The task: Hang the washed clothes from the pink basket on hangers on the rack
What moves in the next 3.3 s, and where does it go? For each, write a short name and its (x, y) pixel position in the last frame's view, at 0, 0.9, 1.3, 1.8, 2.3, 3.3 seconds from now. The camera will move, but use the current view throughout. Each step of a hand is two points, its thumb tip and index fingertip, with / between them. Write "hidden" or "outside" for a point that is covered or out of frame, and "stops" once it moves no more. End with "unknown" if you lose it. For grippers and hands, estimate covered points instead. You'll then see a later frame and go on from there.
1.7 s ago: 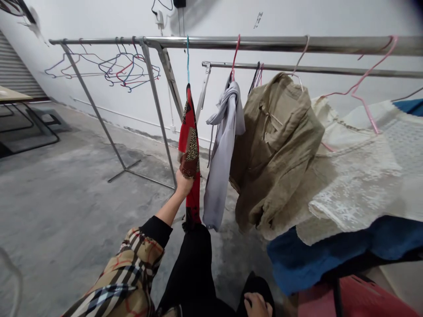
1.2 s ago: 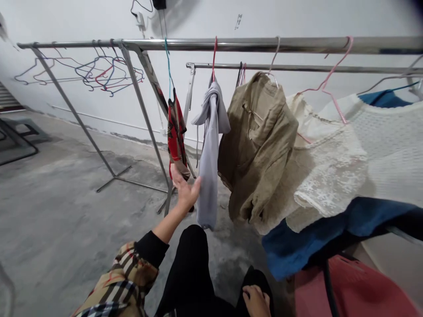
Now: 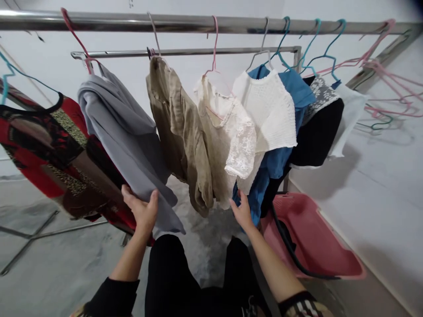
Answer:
cream lace top: (226, 141) (226, 141) (226, 141) (202, 145) (197, 146) (205, 145)

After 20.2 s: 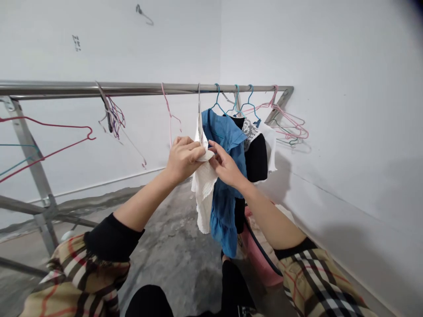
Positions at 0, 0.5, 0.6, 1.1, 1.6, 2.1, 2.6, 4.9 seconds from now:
white knit top: (203, 180) (206, 242) (217, 268) (298, 208) (273, 225) (273, 225) (273, 225) hidden
blue ruffled blouse: (227, 180) (227, 180) (227, 180) (227, 180) (227, 180) (211, 178) (214, 183) (260, 218)
left hand: (210, 153)/(197, 161) (225, 204)/(203, 212) (235, 239)/(216, 241) (201, 253)/(198, 237) (207, 234)/(208, 226) (234, 160)/(221, 140) (223, 128)/(216, 135) (206, 232)/(206, 226)

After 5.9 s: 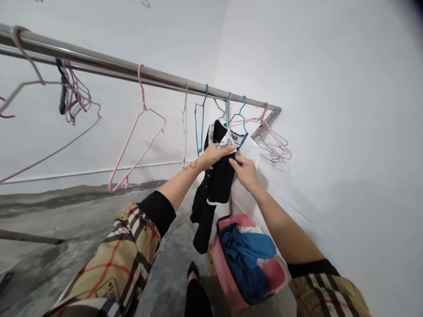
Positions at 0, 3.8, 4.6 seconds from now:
black top with lace collar: (217, 176) (181, 279) (181, 279)
left hand: (236, 147)/(232, 152) (73, 296)/(81, 280) unknown

